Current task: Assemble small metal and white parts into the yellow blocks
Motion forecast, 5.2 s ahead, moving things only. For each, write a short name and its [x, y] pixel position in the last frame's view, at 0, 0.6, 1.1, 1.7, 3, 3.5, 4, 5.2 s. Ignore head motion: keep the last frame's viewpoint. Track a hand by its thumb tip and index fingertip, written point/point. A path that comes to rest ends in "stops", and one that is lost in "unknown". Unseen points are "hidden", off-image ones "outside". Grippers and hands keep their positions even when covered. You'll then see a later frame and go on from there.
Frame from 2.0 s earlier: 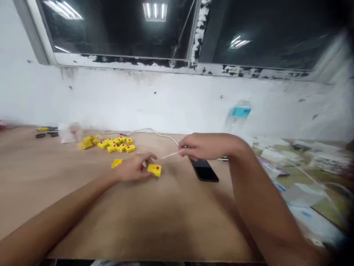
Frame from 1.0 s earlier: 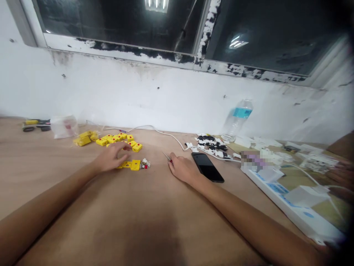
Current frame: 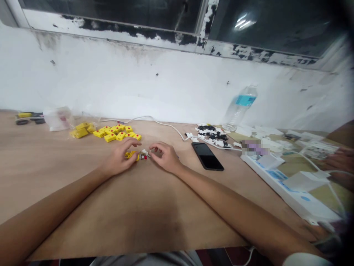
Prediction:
left hand: [138, 152]/[141, 146] [140, 152]/[138, 149] [140, 151]/[138, 148] [139, 149]/[138, 146] [140, 150]/[137, 147] [139, 150]/[138, 147] [140, 151]/[139, 147] [149, 165]/[143, 161]
right hand: [151, 153]/[148, 151] [152, 153]/[145, 150] [145, 153]/[140, 152] [149, 146]/[147, 147] [145, 153]/[142, 153] [144, 154]/[143, 154] [146, 149]/[145, 150] [152, 164]/[153, 164]

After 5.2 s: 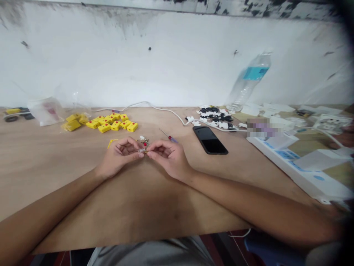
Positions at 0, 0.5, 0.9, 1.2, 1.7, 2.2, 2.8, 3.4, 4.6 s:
small brass contact piece: [142, 151] [143, 151] [143, 152] [144, 150] [144, 151] [145, 150] [145, 150] [145, 150] [147, 164]
left hand: [144, 154]/[138, 151] [144, 156]/[141, 150] [146, 157]/[144, 153] [146, 157]/[145, 148] [146, 156]/[144, 145] [146, 157]/[143, 146] [145, 157]/[143, 147] [147, 157]/[144, 146] [150, 169]/[151, 162]
right hand: [147, 154]/[149, 153] [146, 154]/[147, 154] [146, 155]/[146, 155] [147, 152]/[147, 152] [148, 151]/[147, 150] [148, 152]/[148, 152] [149, 151]/[147, 153] [148, 150]/[147, 152] [147, 140]/[145, 143]

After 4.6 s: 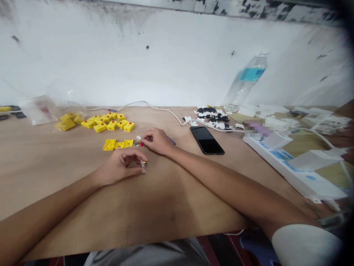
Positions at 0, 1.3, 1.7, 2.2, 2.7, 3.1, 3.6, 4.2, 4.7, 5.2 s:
small brass contact piece: [144, 165] [143, 154] [143, 154] [143, 154] [144, 154] [145, 155] [145, 155] [144, 158] stops
left hand: [147, 170]/[147, 162] [146, 160]/[146, 151] [145, 159]/[146, 152] [145, 159]/[146, 150] [146, 159]/[146, 149] [145, 157]/[145, 150] [145, 159]/[146, 153] [147, 161]/[147, 155] [148, 162]/[144, 157] [147, 162]/[147, 156]
right hand: [144, 140]/[142, 142] [152, 154]/[153, 149] [151, 156]/[153, 149] [151, 155]/[152, 150] [148, 156]/[149, 153] [149, 157]/[145, 155] [149, 158]/[144, 159] [149, 158]/[144, 160] [147, 162]/[147, 159] [147, 162]/[146, 161]

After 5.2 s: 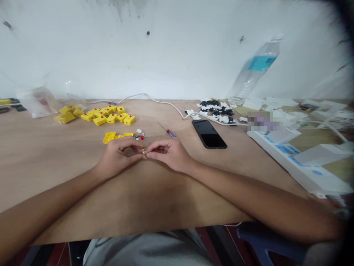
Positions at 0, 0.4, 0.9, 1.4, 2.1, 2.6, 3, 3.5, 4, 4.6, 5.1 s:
small silver metal part: hidden hidden hidden hidden hidden hidden hidden hidden [126, 130] [137, 140] [140, 142]
left hand: [147, 155]/[147, 149] [146, 156]/[147, 152] [144, 159]/[150, 156] [144, 160]/[152, 155] [126, 139]/[132, 134] [134, 143]/[142, 142] [138, 142]/[142, 142] [125, 125]/[126, 125] [128, 130]/[125, 127] [141, 142]/[139, 139] [144, 145]/[141, 144]
right hand: [146, 155]/[145, 154] [146, 156]/[146, 156] [148, 159]/[145, 162] [148, 158]/[146, 160] [153, 139]/[150, 141] [148, 131]/[145, 134] [148, 134]/[144, 136] [136, 143]/[134, 144] [136, 143]/[137, 145] [144, 137]/[140, 138] [142, 138]/[138, 137]

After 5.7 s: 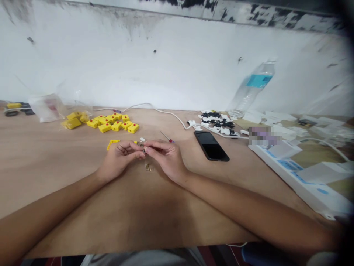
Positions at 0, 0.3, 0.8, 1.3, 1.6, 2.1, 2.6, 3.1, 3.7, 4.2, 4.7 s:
small silver metal part: [144, 151] [143, 151] [142, 149] [142, 148] [142, 148] [142, 149] [139, 144] [138, 143] [137, 142] [136, 141] [138, 144]
left hand: [147, 153]/[143, 153] [148, 154]/[143, 152] [146, 151]/[143, 149] [144, 151]/[142, 148] [144, 151]/[143, 148] [144, 152]/[143, 149] [142, 147]/[141, 143] [141, 145]/[139, 141] [139, 145]/[137, 141] [137, 143]/[135, 141] [138, 146]/[138, 142]
right hand: [145, 149]/[142, 145] [147, 149]/[143, 146] [150, 143]/[157, 141] [145, 150]/[147, 150] [144, 151]/[146, 148] [143, 152]/[148, 148] [154, 134]/[152, 137] [143, 148]/[145, 146] [145, 143]/[146, 144] [143, 143]/[144, 141] [139, 148]/[141, 145]

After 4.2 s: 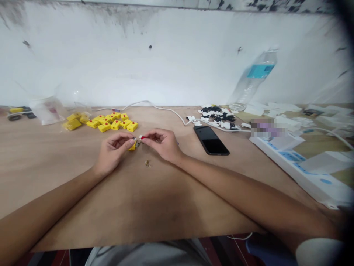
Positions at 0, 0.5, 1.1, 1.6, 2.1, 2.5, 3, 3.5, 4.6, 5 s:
small silver metal part: [134, 139] [136, 142] [131, 137] [130, 136] [136, 143] [140, 148] stops
small red button: [143, 137] [139, 142] [133, 137] [132, 137] [138, 144] [142, 148] [142, 147] [142, 149] [144, 148] hidden
small white plastic part: [140, 137] [140, 137] [140, 137] [141, 129] [141, 149] [142, 150] [143, 149] [143, 151] [144, 148] [144, 148]
left hand: [135, 141]/[133, 139] [137, 144]/[136, 140] [132, 137]/[131, 136] [131, 137]/[131, 136] [138, 144]/[137, 143] [142, 150]/[142, 147] [140, 148]/[143, 147] [140, 148]/[144, 147] [142, 152]/[142, 149] [140, 152]/[143, 150]
right hand: [141, 141]/[142, 139] [137, 146]/[140, 143] [146, 130]/[143, 133] [140, 130]/[140, 130] [144, 149]/[142, 149] [143, 149]/[142, 147] [144, 148]/[142, 146] [144, 148]/[142, 148] [143, 151]/[142, 146] [143, 152]/[141, 146]

